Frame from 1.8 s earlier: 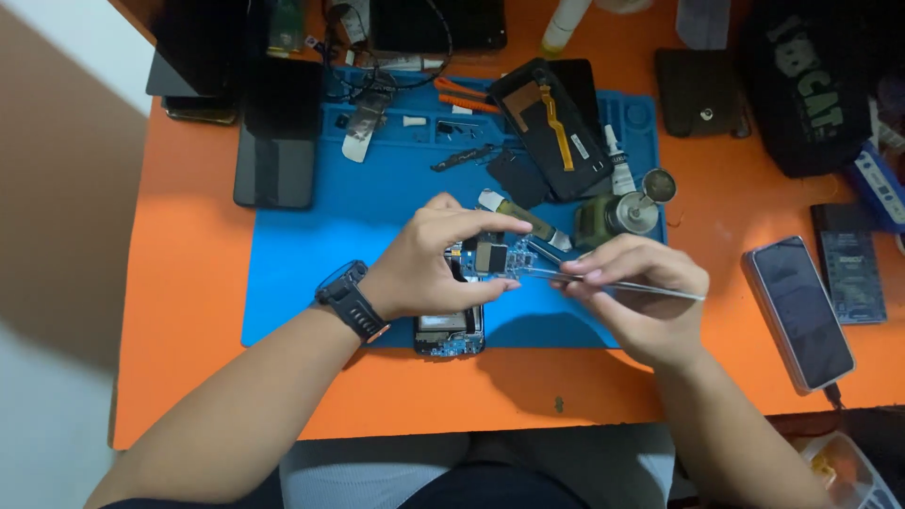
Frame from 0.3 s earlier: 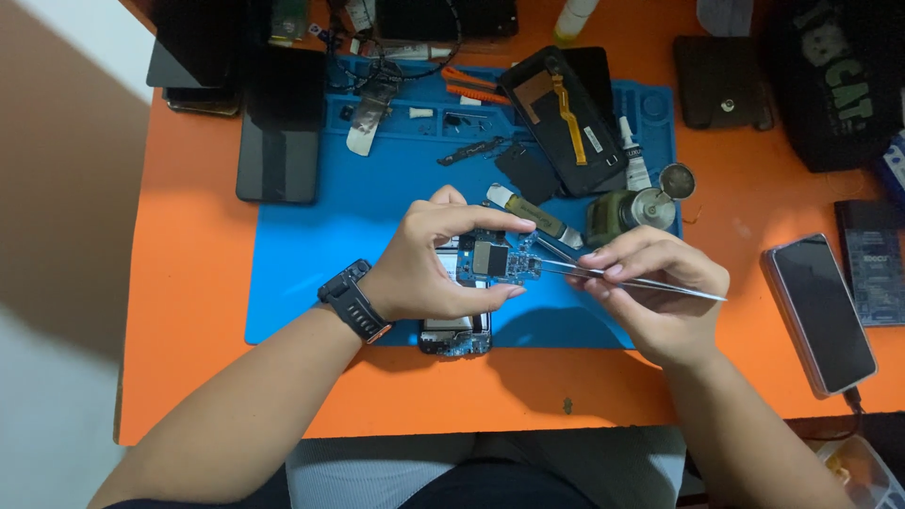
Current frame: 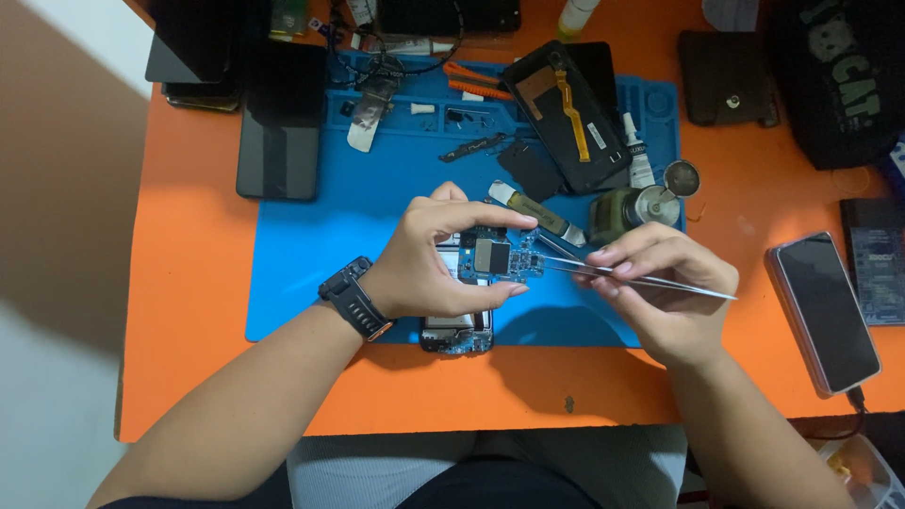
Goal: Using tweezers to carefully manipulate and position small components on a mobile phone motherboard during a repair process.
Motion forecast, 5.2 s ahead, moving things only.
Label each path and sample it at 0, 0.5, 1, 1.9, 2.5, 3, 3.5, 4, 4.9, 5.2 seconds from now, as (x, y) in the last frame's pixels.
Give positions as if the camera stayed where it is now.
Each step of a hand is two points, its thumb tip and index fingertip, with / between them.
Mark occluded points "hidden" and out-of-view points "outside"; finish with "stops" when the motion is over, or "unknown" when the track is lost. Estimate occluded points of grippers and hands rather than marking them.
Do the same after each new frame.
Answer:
metal tweezers: (638, 277) (635, 277) (713, 257) (743, 205) (746, 211) (629, 274) stops
left hand: (524, 285)/(535, 219) (526, 286)/(536, 222) (519, 273)/(523, 204) (516, 271)/(523, 205) (516, 272)/(523, 207) (521, 286)/(527, 219) (521, 287)/(529, 222) stops
right hand: (594, 282)/(614, 278) (590, 280)/(611, 278) (672, 255)/(681, 249) (713, 207)/(721, 206) (735, 226)/(744, 217) (591, 278)/(602, 270) (589, 275)/(601, 269) (588, 275)/(601, 268) (588, 274)/(599, 265) (585, 273)/(608, 270)

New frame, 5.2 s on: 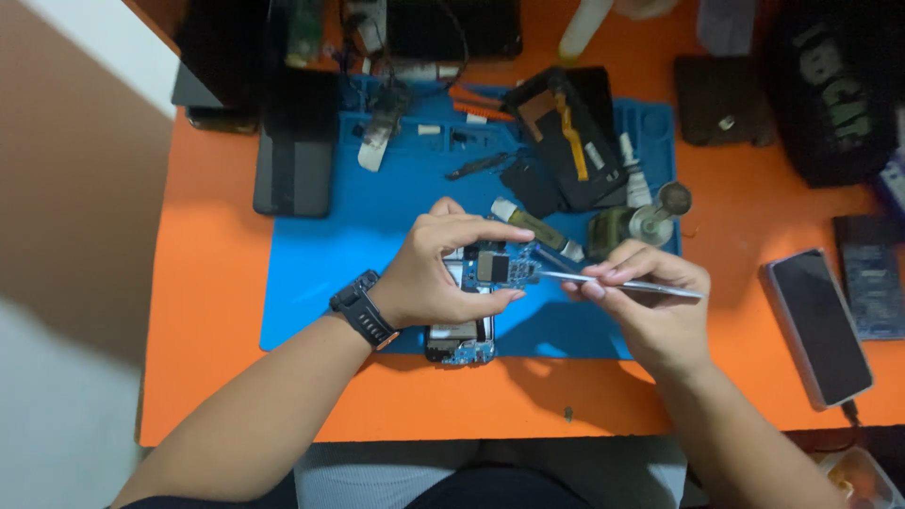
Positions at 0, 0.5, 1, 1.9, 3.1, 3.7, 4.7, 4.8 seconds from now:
metal tweezers: (622, 284) (627, 283) (620, 283) (619, 281) (620, 284) (621, 281) (736, 224) (730, 227)
right hand: (581, 287)/(603, 284) (569, 287)/(592, 280) (572, 287)/(591, 281) (573, 284)/(591, 275) (569, 287)/(588, 282) (572, 283)/(589, 281) (706, 227)/(713, 226) (701, 227)/(707, 228)

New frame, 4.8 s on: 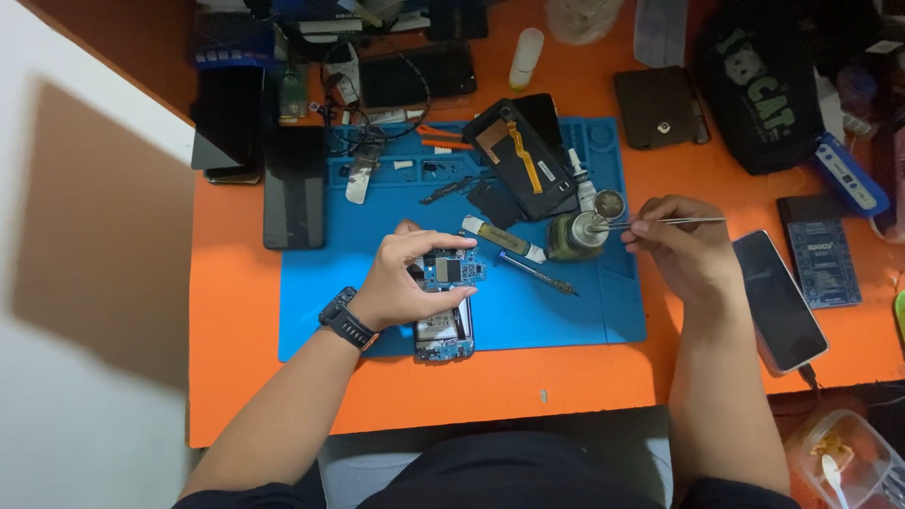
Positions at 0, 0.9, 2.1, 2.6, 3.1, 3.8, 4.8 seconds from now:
metal tweezers: (659, 222) (557, 287) (547, 285) (547, 284) (596, 280) (657, 254) (547, 287)
right hand: (636, 224)/(640, 225) (524, 289)/(542, 290) (514, 289)/(524, 284) (516, 287)/(526, 283) (563, 282)/(582, 285) (633, 246)/(644, 252) (516, 289)/(530, 289)

